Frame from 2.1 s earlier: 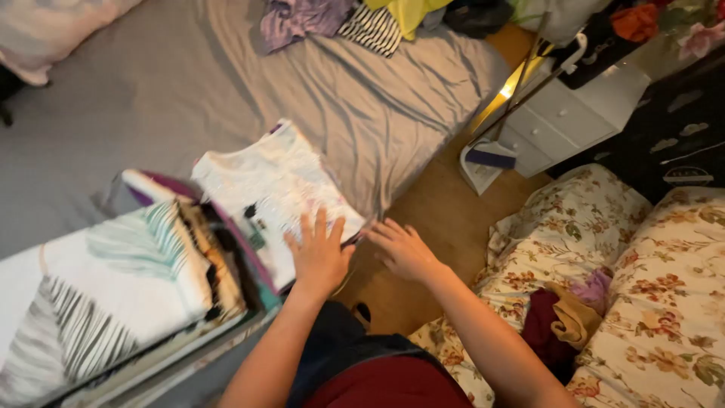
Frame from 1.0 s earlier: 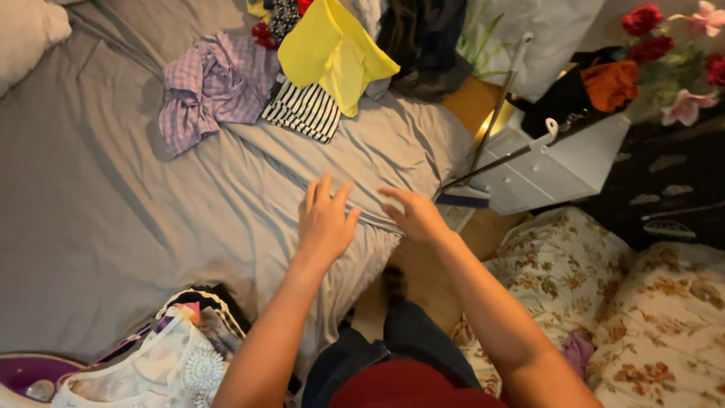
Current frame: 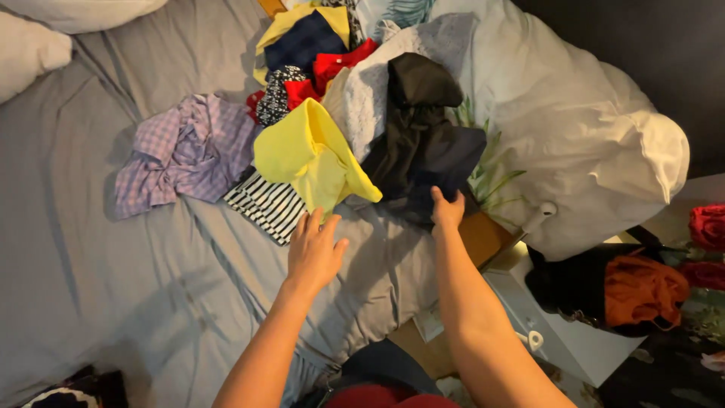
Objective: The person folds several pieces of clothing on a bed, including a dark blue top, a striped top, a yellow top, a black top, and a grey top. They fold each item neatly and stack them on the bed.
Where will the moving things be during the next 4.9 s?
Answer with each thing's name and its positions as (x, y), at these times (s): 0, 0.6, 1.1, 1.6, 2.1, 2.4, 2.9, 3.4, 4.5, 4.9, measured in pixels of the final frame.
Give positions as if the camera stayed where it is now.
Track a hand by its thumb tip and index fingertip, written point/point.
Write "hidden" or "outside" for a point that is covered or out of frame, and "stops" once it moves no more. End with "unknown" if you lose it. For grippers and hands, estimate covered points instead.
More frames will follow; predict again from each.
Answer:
dark navy garment: (444, 165) (400, 205) outside outside (255, 350) (237, 314) (255, 298) (250, 298) (172, 265) (261, 308)
left hand: (346, 244)/(337, 215) (403, 283)/(360, 215) (305, 404)/(329, 352) outside/(244, 384) (203, 309)/(203, 298) (169, 335)/(181, 315) (270, 346)/(273, 352) (277, 340)/(279, 352) (158, 331)/(173, 325) (247, 347)/(246, 355)
right hand: (439, 188)/(464, 189) (395, 220)/(422, 217) outside/(350, 337) (356, 326)/(359, 316) (302, 407)/(287, 379) (283, 383)/(281, 343) (287, 249)/(309, 237) (293, 242)/(302, 234) (264, 243)/(270, 237) (310, 304)/(320, 287)

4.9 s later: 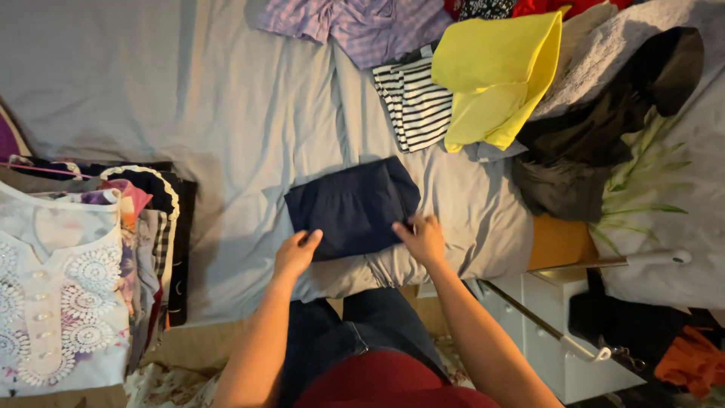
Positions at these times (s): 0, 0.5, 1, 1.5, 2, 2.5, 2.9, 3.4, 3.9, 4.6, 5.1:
dark navy garment: (353, 209) (350, 218) (350, 215) (359, 184) (278, 79) (276, 92) stops
black and white striped garment: (412, 103) (412, 103) (412, 103) (412, 103) (412, 103) (412, 103) (412, 103) (429, 101) (449, 286) (506, 276) (465, 284)
left hand: (320, 233)/(310, 237) (315, 252)/(301, 245) (309, 257)/(297, 254) (313, 187)/(296, 158) (230, 119)/(221, 95) (326, 163)/(327, 123) (334, 168)/(338, 130) (381, 158)/(390, 107) (463, 217)/(481, 200) (445, 298)/(455, 252) (381, 268)/(388, 233)
right hand: (394, 230)/(410, 221) (389, 226)/(398, 218) (388, 222)/(405, 206) (409, 171)/(421, 154) (352, 145)/(363, 122) (381, 157)/(393, 137) (413, 104)/(453, 93) (450, 130)/(457, 113) (543, 273)/(558, 233) (650, 340)/(690, 324) (650, 337)/(668, 329)

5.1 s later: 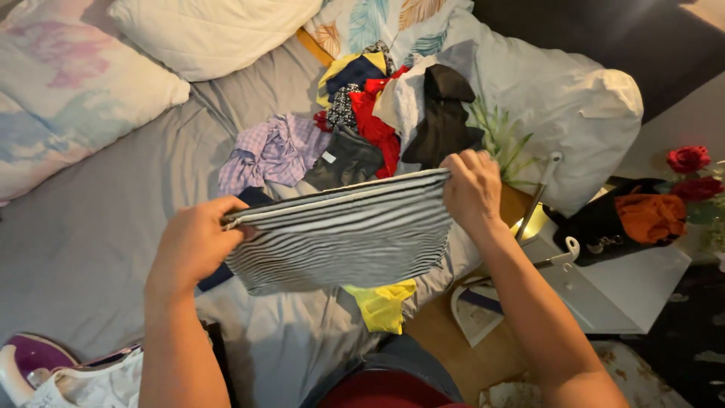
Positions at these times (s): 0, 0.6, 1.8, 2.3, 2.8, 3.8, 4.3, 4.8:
black and white striped garment: (346, 232) (383, 255) (380, 280) (342, 267) (328, 235) (320, 285) (320, 287) (324, 294)
left hand: (253, 232)/(249, 216) (382, 330)/(412, 316) (355, 299)/(348, 277) (313, 267)/(304, 253) (300, 247)/(288, 202) (300, 316)/(301, 311) (289, 295)/(290, 294) (297, 307)/(296, 312)
right hand: (451, 179)/(443, 167) (414, 185)/(419, 172) (414, 273)/(383, 276) (404, 248)/(381, 252) (369, 222)/(367, 195) (355, 292)/(349, 289) (350, 273)/(353, 277) (352, 276)/(356, 276)

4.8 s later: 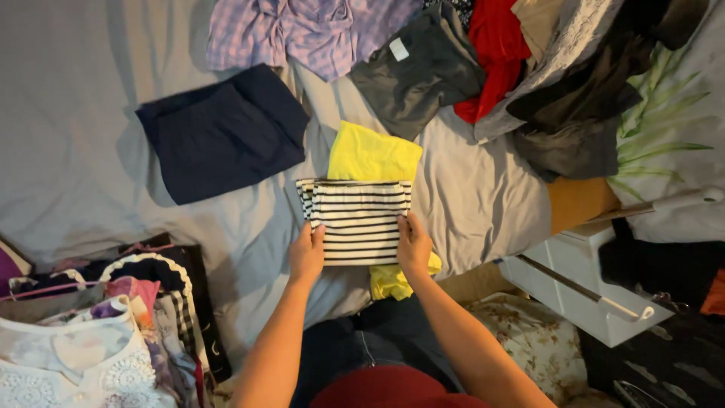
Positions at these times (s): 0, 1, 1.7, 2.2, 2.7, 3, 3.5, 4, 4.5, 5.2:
black and white striped garment: (357, 222) (209, 119) (203, 130) (223, 149) stops
yellow T-shirt: (374, 161) (374, 161) (374, 161) (374, 223) (402, 169) (455, 227) (389, 212) (375, 198) (407, 234) outside
left hand: (322, 227)/(318, 228) (176, 156)/(172, 143) (189, 180)/(134, 169) (378, 265)/(357, 227) (361, 185)/(369, 172) (283, 211)/(298, 192) (337, 266)/(336, 256) (366, 301)/(365, 290) (429, 295)/(424, 261) outside
right hand: (400, 220)/(403, 217) (287, 135)/(280, 124) (311, 173)/(296, 142) (369, 232)/(378, 204) (454, 165)/(458, 154) (624, 187)/(636, 181) (460, 259)/(475, 234) (473, 212)/(478, 184) (430, 289)/(421, 277) (491, 385)/(501, 368)

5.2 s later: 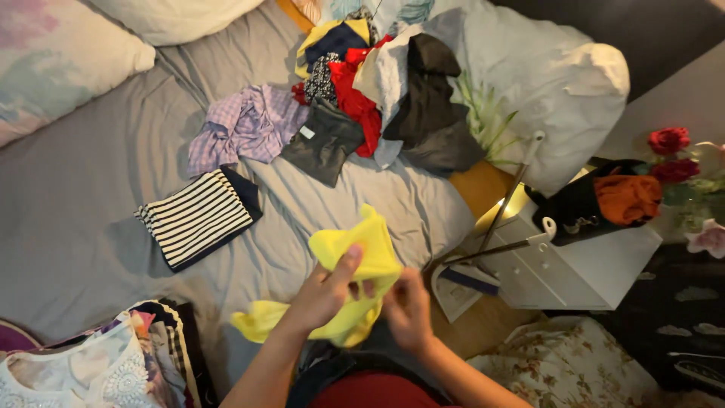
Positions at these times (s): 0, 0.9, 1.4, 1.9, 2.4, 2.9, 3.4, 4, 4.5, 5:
yellow T-shirt: (351, 272) (508, 367) (385, 370) (338, 250) (337, 248) (326, 268) (320, 270) (332, 272) (336, 269) (327, 240)
left hand: (356, 252)/(372, 270) outside/(533, 392) outside/(299, 375) (114, 342)/(152, 282) (243, 357)/(237, 346) (276, 367)/(240, 346) (324, 286)/(311, 269) (243, 300)/(212, 303) (247, 299)/(246, 307) (162, 282)/(172, 283)
right hand: (383, 284)/(392, 273) (544, 325)/(559, 309) (516, 307)/(507, 303) (554, 157)/(555, 126) (487, 245)/(471, 237) (443, 275)/(430, 271) (365, 267)/(353, 251) (420, 206)/(426, 196) (427, 208)/(430, 211) (468, 137)/(466, 144)

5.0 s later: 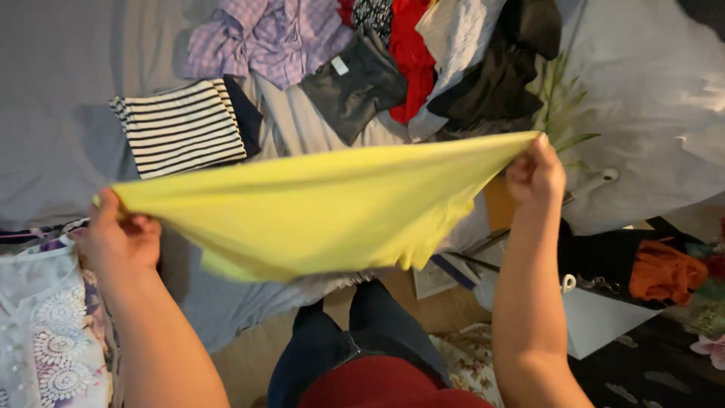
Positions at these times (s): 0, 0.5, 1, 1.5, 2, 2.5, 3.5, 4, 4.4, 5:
yellow T-shirt: (328, 206) (314, 141) (302, 193) (306, 216) (314, 213) (314, 205) (327, 210) (320, 234) (331, 234) (335, 233)
left hand: (106, 191)/(119, 195) (63, 219)/(56, 222) (177, 271)/(172, 280) (228, 283)/(208, 272) (250, 248)/(245, 236) (230, 193)/(235, 164) (219, 217)/(211, 210) (212, 259)/(208, 255) (222, 253)/(220, 240) (236, 236)/(232, 225)
right hand: (542, 135)/(535, 144) (565, 146)/(566, 145) (463, 226)/(468, 216) (444, 225)/(446, 217) (413, 189)/(420, 171) (393, 142)/(402, 127) (424, 156)/(405, 144) (437, 216)/(414, 211) (437, 208)/(430, 195) (445, 164)/(453, 173)

